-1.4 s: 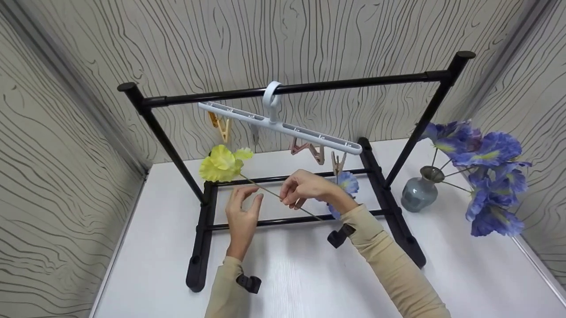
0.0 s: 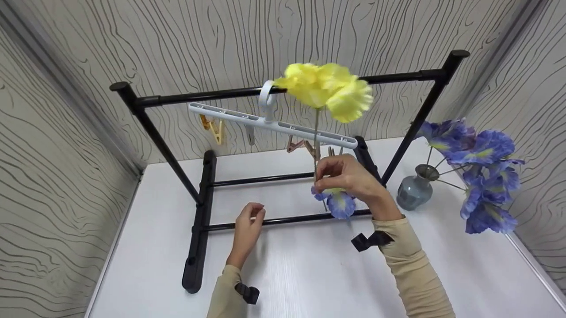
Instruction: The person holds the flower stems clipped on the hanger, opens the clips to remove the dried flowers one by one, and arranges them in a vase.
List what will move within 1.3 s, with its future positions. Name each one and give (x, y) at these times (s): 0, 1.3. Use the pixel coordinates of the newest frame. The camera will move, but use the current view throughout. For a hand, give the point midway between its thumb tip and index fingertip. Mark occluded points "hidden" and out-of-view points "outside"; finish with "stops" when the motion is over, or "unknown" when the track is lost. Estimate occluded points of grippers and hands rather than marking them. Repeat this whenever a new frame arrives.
yellow flower with stem: (324, 92) (515, 125)
right hand: (323, 192) (414, 152)

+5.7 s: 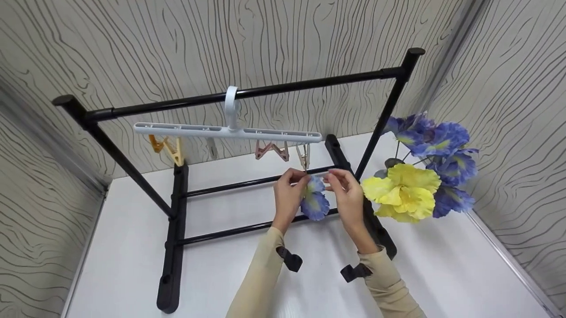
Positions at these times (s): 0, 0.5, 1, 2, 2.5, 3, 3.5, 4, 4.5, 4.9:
blue flower with stem: (314, 198) (312, 204) (313, 210) (315, 215) (309, 226) (305, 238) (303, 245) (307, 251) (308, 255) (286, 248)
beige clothes clip: (303, 156) (303, 159) (303, 161) (297, 166) (303, 160) (305, 158) (307, 153) (314, 153) stops
left hand: (315, 183) (314, 186) (315, 189) (313, 193) (313, 199) (306, 207) (306, 210) (308, 213) (316, 216) (315, 216)
right hand: (336, 181) (318, 155) (309, 156) (305, 159) (309, 153) (311, 151) (314, 148) (328, 162) (315, 194) (325, 202)

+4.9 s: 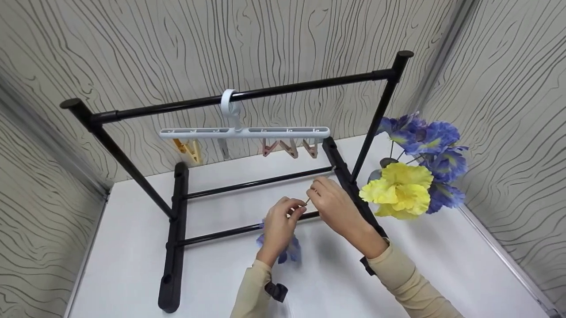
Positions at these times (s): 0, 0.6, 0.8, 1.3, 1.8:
blue flower with stem: (285, 246) (261, 202) (271, 189) (313, 182) (323, 200)
left hand: (313, 214) (314, 215) (317, 214) (310, 222) (304, 232)
right hand: (322, 201) (335, 212) (343, 208) (360, 190) (370, 183)

